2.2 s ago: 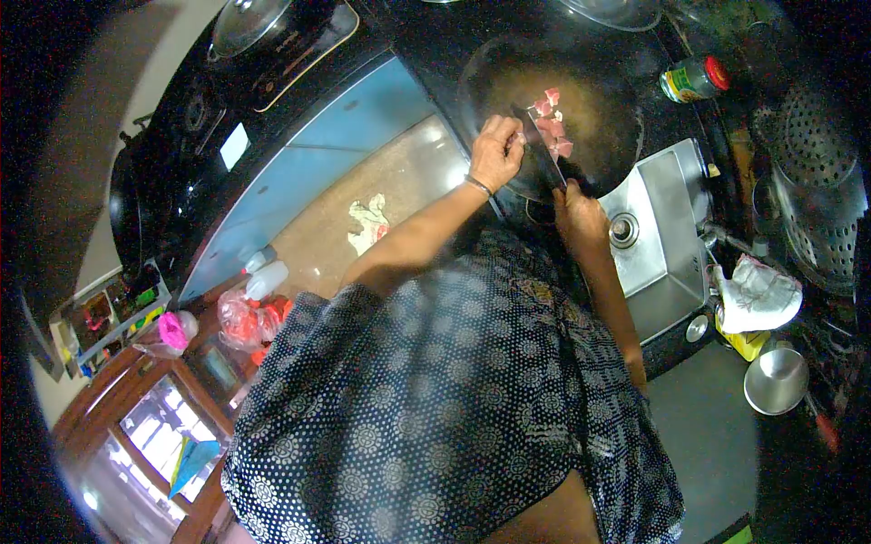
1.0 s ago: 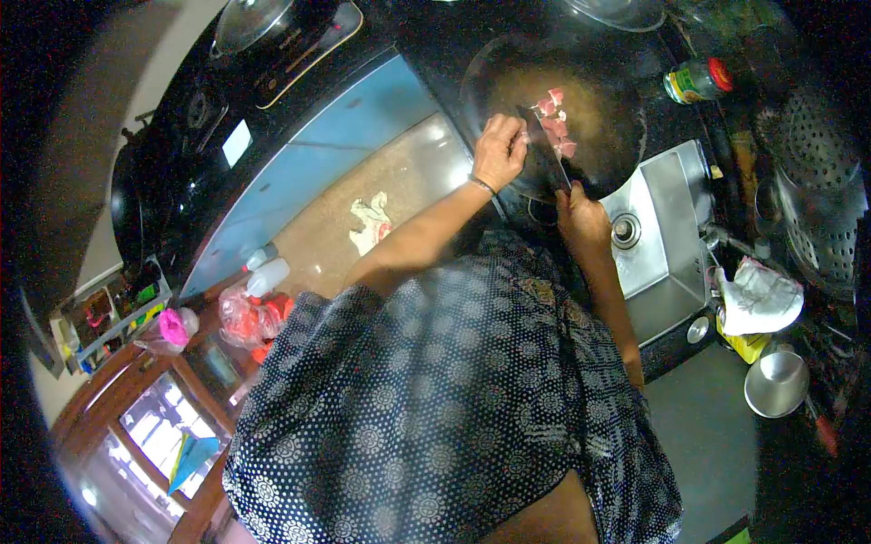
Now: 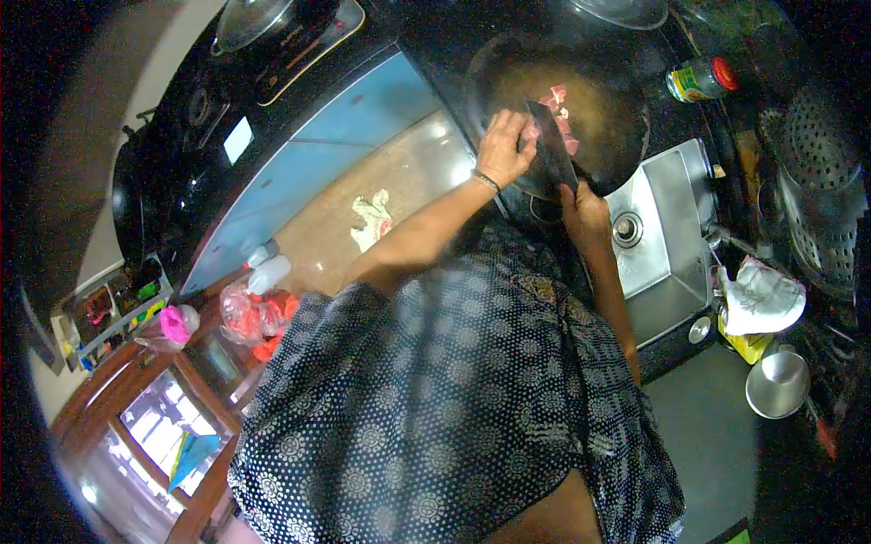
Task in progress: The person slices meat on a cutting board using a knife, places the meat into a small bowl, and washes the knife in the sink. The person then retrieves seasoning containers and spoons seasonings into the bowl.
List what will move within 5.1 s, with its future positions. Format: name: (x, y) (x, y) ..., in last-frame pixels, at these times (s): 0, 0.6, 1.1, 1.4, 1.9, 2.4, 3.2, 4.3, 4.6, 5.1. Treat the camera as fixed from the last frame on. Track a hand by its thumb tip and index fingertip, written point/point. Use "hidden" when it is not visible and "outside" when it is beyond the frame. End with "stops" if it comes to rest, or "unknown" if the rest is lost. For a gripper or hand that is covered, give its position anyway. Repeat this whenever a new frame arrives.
steel cleaver: (551, 144) (542, 154) (538, 151) (541, 152) (542, 152) (538, 144) (547, 150) (527, 132) (524, 128) (547, 155)
left hand: (529, 138)/(527, 122) (522, 139)/(521, 131) (520, 140)/(519, 131) stops
right hand: (563, 186)/(572, 188) (553, 195)/(565, 190) (550, 195)/(560, 190) (555, 196)/(566, 190) (559, 194)/(571, 191) (554, 187)/(563, 186) (561, 193)/(574, 192) (542, 176)/(553, 158) (537, 169)/(553, 159) (563, 198)/(576, 195)

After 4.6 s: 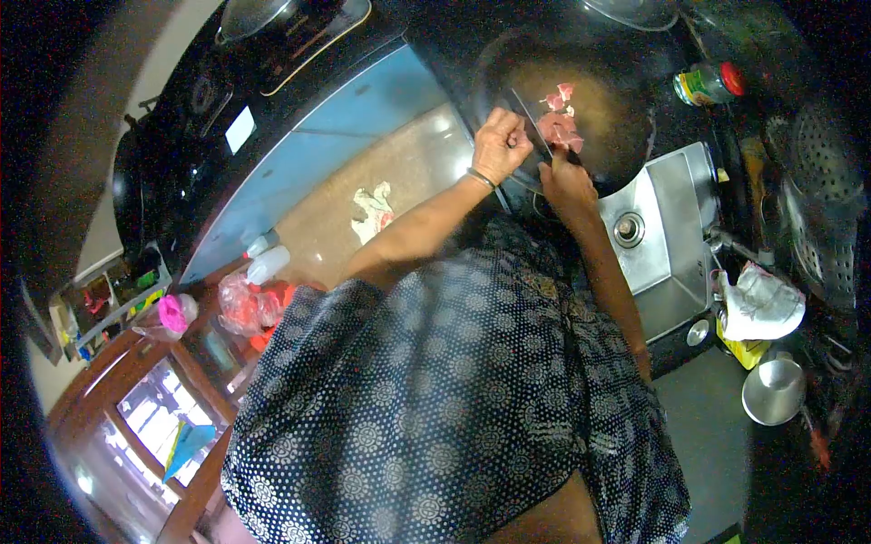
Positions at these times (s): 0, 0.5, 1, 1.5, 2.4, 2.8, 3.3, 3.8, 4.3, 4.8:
steel cleaver: (529, 124) (552, 152) (546, 151) (538, 136) (541, 142) (539, 138) (538, 134) (543, 143) (547, 146) (547, 149)
right hand: (541, 166)/(558, 156) (566, 196)/(579, 194) (561, 192)/(573, 191) (552, 177)/(562, 162) (556, 184)/(569, 183) (552, 178)/(564, 176) (554, 176)/(560, 166) (560, 182)/(566, 175) (562, 186)/(568, 185) (563, 189)/(568, 183)

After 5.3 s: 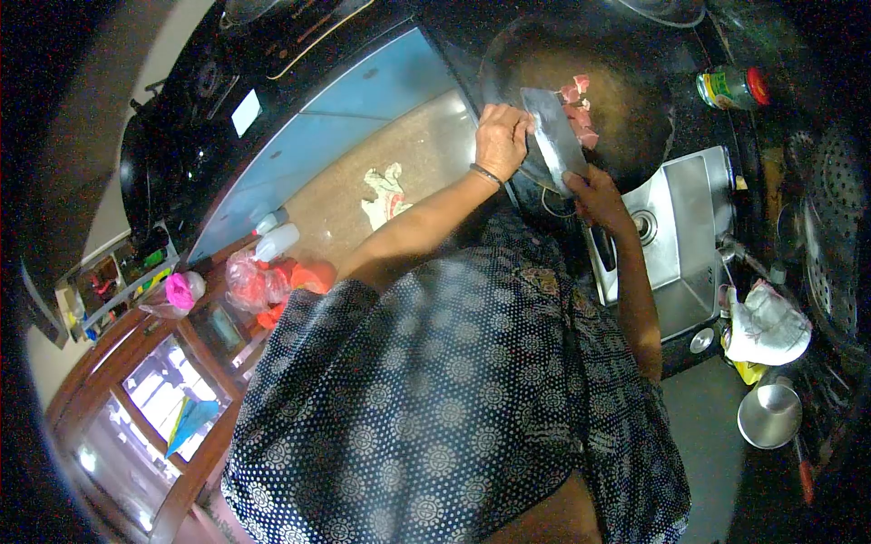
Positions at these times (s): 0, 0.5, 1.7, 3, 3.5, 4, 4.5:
steel cleaver: (554, 133) (551, 133) (579, 125) (610, 138) (598, 140) (546, 152) (585, 132)
chunk of raw meat: (531, 126) (532, 126) (551, 127) (535, 123) (554, 114) (564, 113) (563, 114)
pile of raw meat slices: (581, 113) (581, 113) (581, 113) (585, 132) (576, 127) (596, 115) (596, 115)
left hand: (523, 119)/(525, 124) (523, 120)/(527, 126) (532, 116)/(532, 111) (576, 144)/(573, 131) (549, 100)/(562, 97) (522, 71)/(526, 71) (561, 115)/(556, 108)
right hand: (565, 173)/(567, 177) (558, 169)/(564, 179) (585, 171)/(593, 168) (604, 186)/(611, 188) (594, 188)/(602, 186) (563, 203)/(573, 198) (594, 178)/(605, 178)

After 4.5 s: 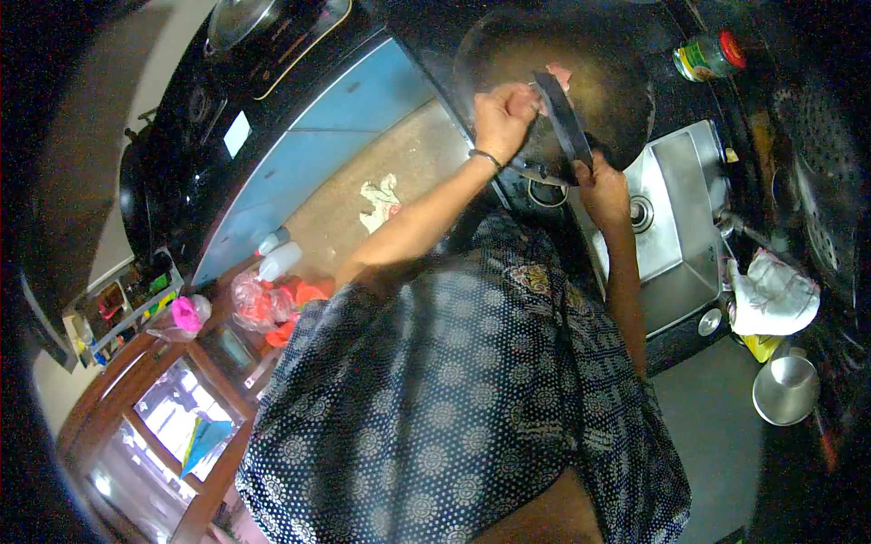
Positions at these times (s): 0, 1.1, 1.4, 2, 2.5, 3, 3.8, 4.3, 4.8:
steel cleaver: (563, 118) (555, 124) (554, 124) (535, 102) (554, 127) (559, 122) (563, 125) (542, 109) (558, 131)
right hand: (578, 164)/(590, 162) (575, 172)/(587, 170) (577, 173)/(589, 170) (558, 147)/(567, 140) (574, 174)/(586, 170) (576, 170)/(589, 163) (579, 170)/(592, 167) (560, 156)/(571, 149) (576, 180)/(589, 171)

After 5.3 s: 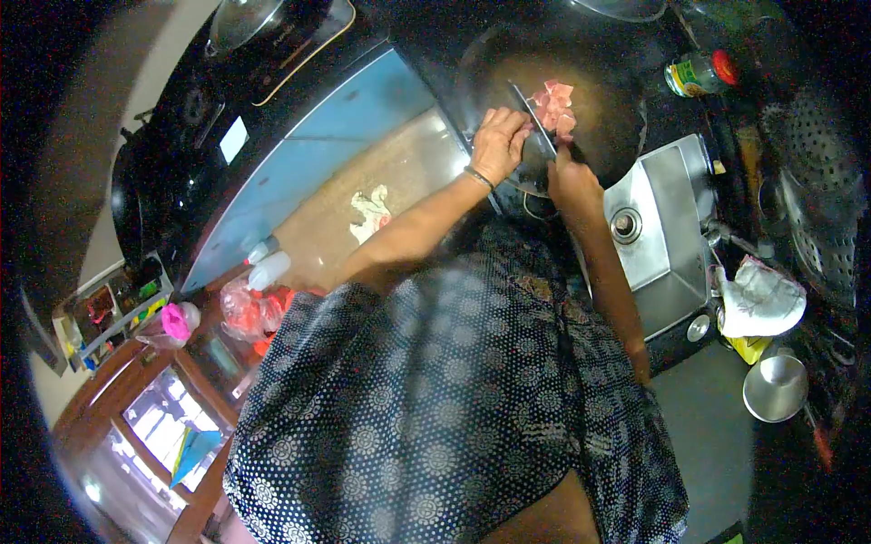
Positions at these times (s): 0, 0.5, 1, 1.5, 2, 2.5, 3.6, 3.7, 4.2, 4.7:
steel cleaver: (533, 120) (555, 144) (546, 139) (534, 125) (543, 138) (546, 137) (540, 137) (538, 135) (542, 138) (535, 130)
right hand: (551, 166)/(561, 152) (573, 191)/(584, 185) (566, 185)/(579, 182) (557, 173)/(567, 165) (562, 184)/(574, 173) (563, 180)/(575, 171) (559, 182)/(572, 179) (557, 179)/(569, 176) (560, 184)/(571, 174) (556, 175)/(566, 164)

